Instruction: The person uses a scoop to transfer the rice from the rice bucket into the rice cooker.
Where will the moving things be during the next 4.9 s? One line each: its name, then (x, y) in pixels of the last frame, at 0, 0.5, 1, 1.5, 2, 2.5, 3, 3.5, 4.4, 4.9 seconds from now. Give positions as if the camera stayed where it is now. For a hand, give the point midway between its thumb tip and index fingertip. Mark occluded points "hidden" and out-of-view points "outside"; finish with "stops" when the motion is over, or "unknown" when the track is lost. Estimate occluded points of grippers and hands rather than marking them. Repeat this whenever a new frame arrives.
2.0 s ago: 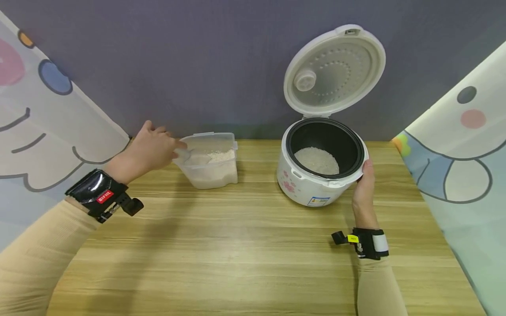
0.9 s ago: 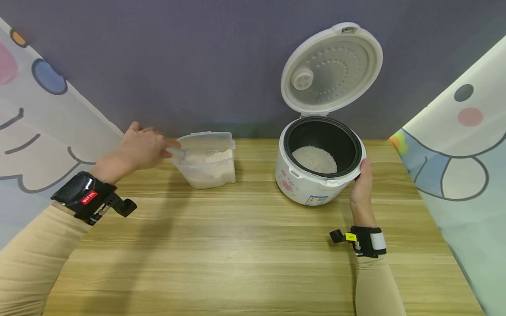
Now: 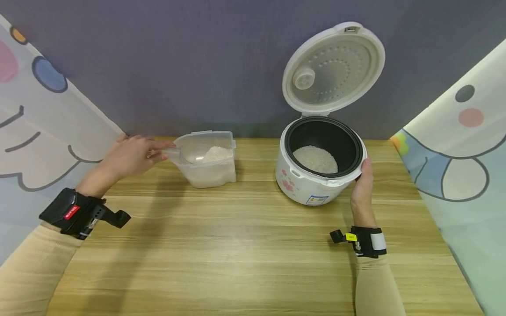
clear plastic rice scoop: (191, 154) (191, 151) (191, 148) (189, 146) (206, 138) (242, 128) (279, 128) (300, 132) (306, 135) (306, 135)
left hand: (165, 150) (160, 152) (157, 154) (156, 156) (172, 145) (210, 133) (250, 128) (274, 128) (288, 131) (289, 132)

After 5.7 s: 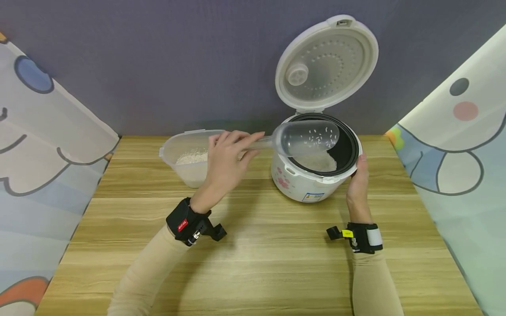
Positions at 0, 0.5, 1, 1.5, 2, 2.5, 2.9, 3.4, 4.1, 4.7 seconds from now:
clear plastic rice scoop: (294, 139) (245, 132) (199, 140) (168, 147) (172, 148) (171, 145) (182, 151) stops
left hand: (261, 141) (212, 144) (164, 154) (128, 153) (124, 133) (130, 124) (161, 121) (165, 133) (160, 144) (159, 149)

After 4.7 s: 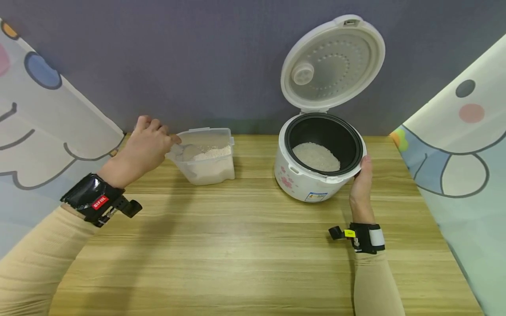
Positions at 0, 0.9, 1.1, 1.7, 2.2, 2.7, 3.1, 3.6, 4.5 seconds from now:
clear plastic rice scoop: (186, 151) (188, 151) (187, 151) (187, 148) (189, 146) (187, 144) (187, 143) (201, 130) (269, 126)
left hand: (164, 146) (165, 144) (164, 144) (159, 144) (157, 145) (153, 147) (152, 147) (165, 136) (237, 124)

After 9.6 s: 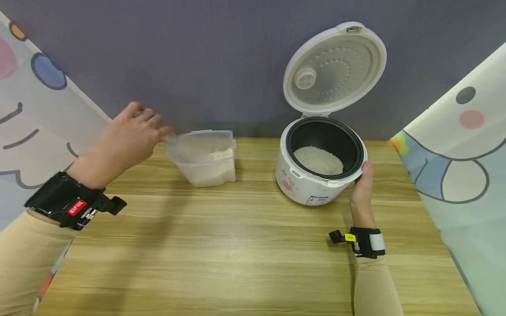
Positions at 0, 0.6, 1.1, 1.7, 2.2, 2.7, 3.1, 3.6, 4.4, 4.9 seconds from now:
clear plastic rice scoop: (184, 148) (187, 151) (189, 154) (190, 154) (192, 154) (191, 151) (191, 150) (191, 147) (187, 142) (203, 133)
left hand: (154, 133) (164, 143) (171, 147) (169, 148) (169, 147) (161, 147) (157, 149) (155, 149) (153, 151) (167, 140)

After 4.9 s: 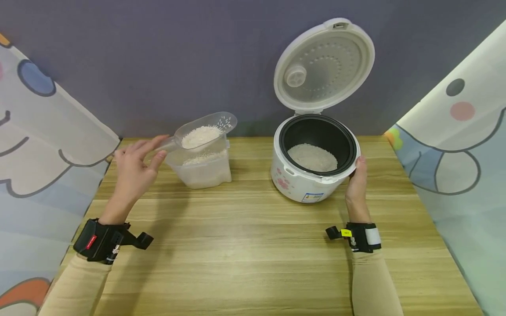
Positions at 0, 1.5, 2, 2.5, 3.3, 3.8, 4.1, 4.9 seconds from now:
clear plastic rice scoop: (196, 134) (292, 125) (298, 131) (298, 133) (294, 142) (297, 137) (298, 138) (265, 133)
left hand: (159, 143) (264, 123) (271, 127) (272, 131) (281, 135) (276, 129) (266, 129) (229, 140)

